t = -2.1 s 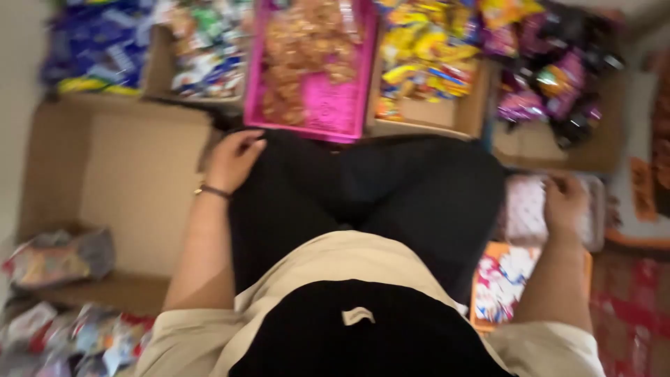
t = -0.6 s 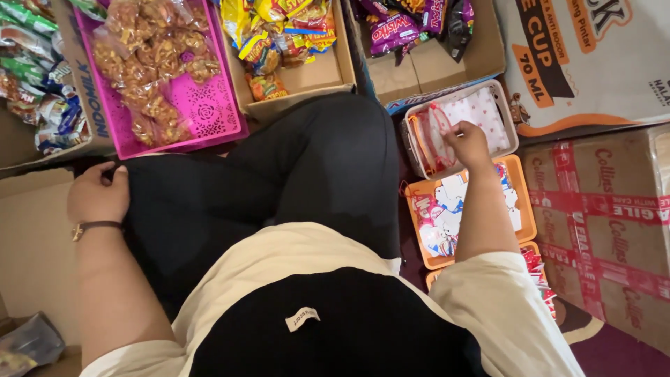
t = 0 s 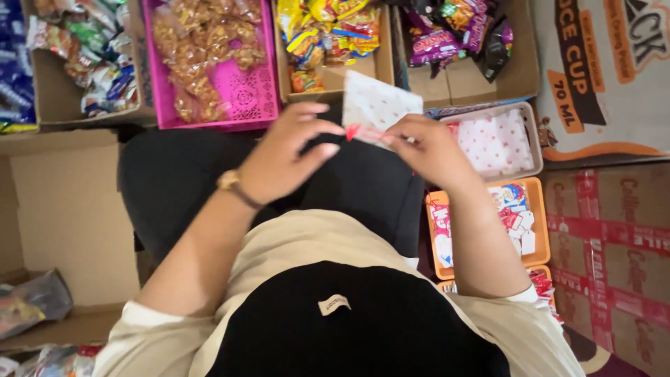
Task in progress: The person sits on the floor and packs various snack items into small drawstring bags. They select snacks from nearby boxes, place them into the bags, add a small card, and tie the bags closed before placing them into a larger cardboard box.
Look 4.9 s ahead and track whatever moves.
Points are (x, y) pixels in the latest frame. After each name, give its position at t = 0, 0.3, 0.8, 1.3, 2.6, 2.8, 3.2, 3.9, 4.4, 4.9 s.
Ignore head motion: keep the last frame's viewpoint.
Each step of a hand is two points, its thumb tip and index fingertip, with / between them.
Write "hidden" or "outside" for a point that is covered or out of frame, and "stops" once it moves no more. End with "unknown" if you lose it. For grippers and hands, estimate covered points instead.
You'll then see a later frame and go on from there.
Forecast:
dotted drawstring bag: (379, 110) (365, 126) (359, 137) (370, 127) (321, 107) (325, 106) (327, 96) (327, 96) (339, 118) (359, 191)
purple Twisko snack packet: (434, 47) (434, 47) (434, 47) (434, 47) (434, 47) (434, 47) (430, 53) (441, 61) (447, 65) (356, 145)
left hand: (333, 146)/(342, 128) (348, 167)/(349, 168) (340, 181)/(345, 181) (341, 154)/(339, 154) (300, 132)/(314, 97) (296, 135)/(315, 102) (299, 123)/(319, 93) (298, 121)/(316, 86) (301, 144)/(329, 86) (317, 193)/(336, 169)
right hand: (388, 141)/(383, 138) (359, 163)/(354, 160) (371, 178)/(361, 180) (372, 164)/(354, 158) (428, 59)/(422, 69) (453, 55)/(467, 54) (425, 41)/(428, 60) (451, 64)/(441, 62) (449, 92)/(485, 24) (386, 168)/(406, 121)

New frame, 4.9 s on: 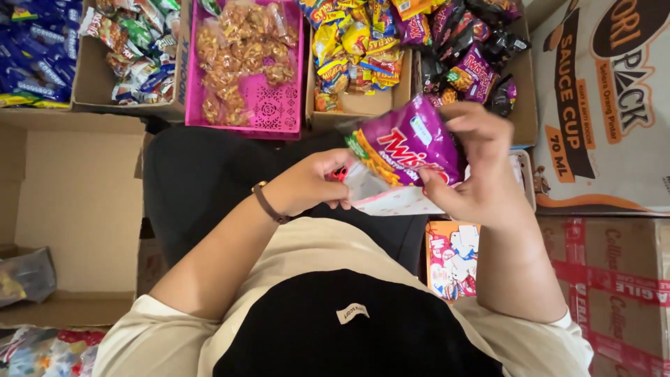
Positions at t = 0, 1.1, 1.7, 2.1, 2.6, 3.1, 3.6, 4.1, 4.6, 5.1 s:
dotted drawstring bag: (387, 196) (367, 185) (344, 134) (352, 163) (346, 144) (350, 157) (339, 150) (327, 146) (315, 123) (301, 102)
purple Twisko snack packet: (406, 147) (363, 183) (351, 160) (350, 166) hidden hidden hidden hidden (316, 129) (297, 95)
left hand: (349, 193)/(367, 175) (350, 193)/(369, 156) (340, 173)/(364, 139) (333, 170)/(348, 143) (349, 182)/(376, 159) (347, 188)/(376, 160) (339, 187)/(368, 157) (323, 178)/(349, 143) (290, 139)/(306, 100) (276, 122)/(291, 83)
right hand: (429, 170)/(457, 129) (388, 192)/(377, 183) (367, 192)/(362, 178) (371, 192)/(363, 185) (357, 201)/(355, 179) (354, 187)/(354, 184) (316, 172)/(316, 176) (297, 178)/(300, 184) (338, 122)/(320, 112) (341, 84)/(337, 63)

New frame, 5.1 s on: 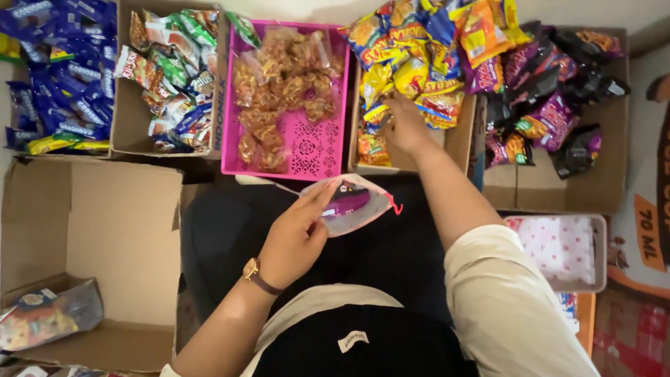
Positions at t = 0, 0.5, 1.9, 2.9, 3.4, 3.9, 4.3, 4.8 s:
dotted drawstring bag: (349, 204) (342, 194) (336, 267) (319, 254) (305, 249) (309, 257) (307, 251) (328, 257)
blue and yellow snack packet: (377, 113) (387, 118) (338, 294) (332, 285) (320, 267) (324, 276) (333, 269) (338, 277)
left hand: (319, 225)/(338, 182) (315, 211)/(335, 168) (334, 290)/(353, 249) (323, 288)/(348, 250) (311, 284)/(331, 243) (308, 285)/(325, 244) (314, 286)/(332, 250) (311, 277)/(331, 248)
right hand: (387, 125)/(384, 101) (387, 130)/(396, 116) (337, 304)/(337, 275) (345, 268)/(341, 267) (326, 279)/(327, 274) (346, 274)/(331, 276) (343, 266)/(330, 245) (365, 266)/(349, 240)

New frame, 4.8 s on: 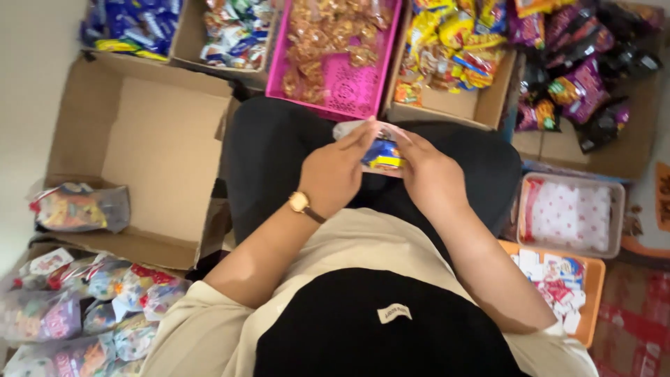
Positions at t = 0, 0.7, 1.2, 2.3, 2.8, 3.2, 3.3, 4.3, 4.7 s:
dotted drawstring bag: (373, 145) (360, 128) (294, 83) (240, 90) (263, 147) (273, 154) (278, 153) (266, 151) (262, 145)
blue and yellow snack packet: (383, 154) (362, 133) (299, 88) (242, 92) (263, 132) (280, 163) (283, 164) (274, 169) (274, 167)
green and white snack packet: hidden hidden (254, 54) (185, 36) (251, 160) (269, 153) (277, 150) hidden hidden
left hand: (355, 160)/(379, 130) (313, 119)/(303, 70) (246, 65)/(247, 53) (191, 56)/(168, 18) (235, 155)/(234, 151) (273, 162)/(252, 141) (275, 160)/(267, 134) (253, 159)/(257, 155) (282, 174)/(268, 146)
right hand: (403, 162)/(393, 133) (387, 141)/(384, 109) (319, 92)/(311, 65) (265, 90)/(249, 59) (289, 156)/(266, 124) (293, 168)/(270, 129) (299, 168)/(278, 130) (285, 165)/(270, 138) (283, 161)/(261, 136)

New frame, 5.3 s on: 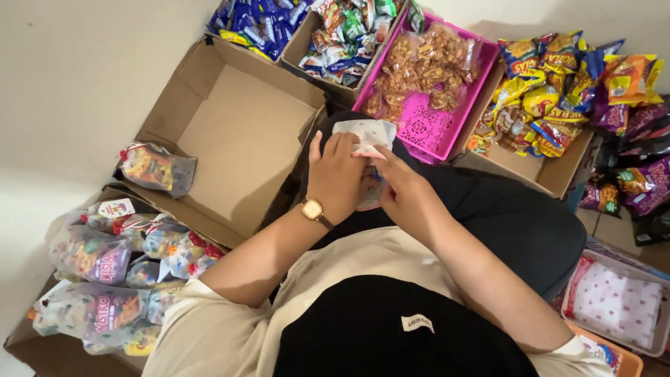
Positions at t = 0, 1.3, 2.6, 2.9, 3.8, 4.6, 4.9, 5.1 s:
dotted drawstring bag: (365, 152) (365, 146) (334, 71) (335, 73) (332, 106) (365, 158) (362, 169) (362, 167)
blue and yellow snack packet: hidden (366, 164) (334, 80) (334, 80) (330, 114) (360, 172) (361, 177) (362, 178)
small blue wafer packet: hidden hidden hidden (273, 23) (304, 61) (379, 145) (375, 164) (376, 163)
left hand: (366, 182)/(363, 159) (352, 165)/(359, 146) (288, 42)/(279, 35) (286, 38)/(270, 27) (298, 68)/(306, 49) (372, 158)/(384, 158) (371, 158)/(379, 154) (370, 167)/(377, 153)
right hand: (382, 187)/(365, 158) (391, 170)/(376, 132) (348, 88)/(351, 52) (351, 88)/(354, 52) (352, 123)/(349, 78) (372, 179)/(372, 124) (366, 185)/(365, 131) (368, 182)/(367, 131)

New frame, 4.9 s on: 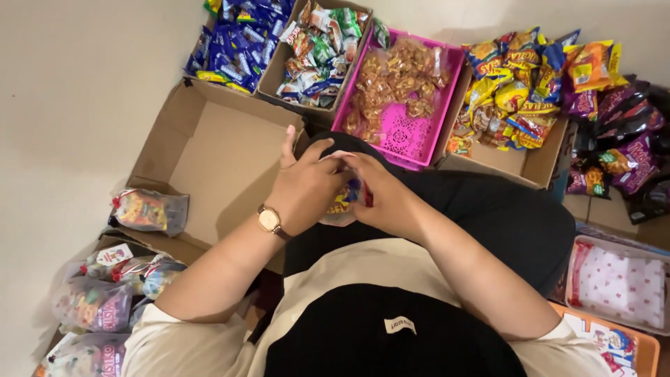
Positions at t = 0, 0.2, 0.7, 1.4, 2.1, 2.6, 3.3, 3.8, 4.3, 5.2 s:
dotted drawstring bag: (341, 193) (342, 191) (342, 176) (343, 178) (336, 168) (332, 163) (325, 164) (330, 166) (345, 171) (428, 183)
blue and yellow snack packet: (341, 201) (343, 202) (347, 198) (346, 195) (338, 174) (330, 154) (329, 168) (331, 170) (346, 172) (426, 185)
small blue wafer packet: (354, 186) (355, 185) (347, 169) (347, 170) hidden hidden hidden hidden hidden hidden
left hand: (349, 181)/(356, 176) (350, 190)/(355, 175) (347, 192)/(349, 183) (344, 184)/(348, 182) (305, 181)/(308, 173) (280, 145)/(276, 138) (271, 140)/(270, 135) (304, 161)/(308, 152) (320, 158)/(330, 152) (409, 164)/(415, 158)
right hand: (348, 208)/(339, 156) (350, 204)/(342, 155) (358, 198)/(348, 149) (354, 200)/(346, 150) (366, 172)/(353, 156) (384, 153)/(384, 138) (359, 165)/(355, 160) (357, 166)/(357, 149) (373, 164)/(373, 158) (515, 190)/(511, 174)

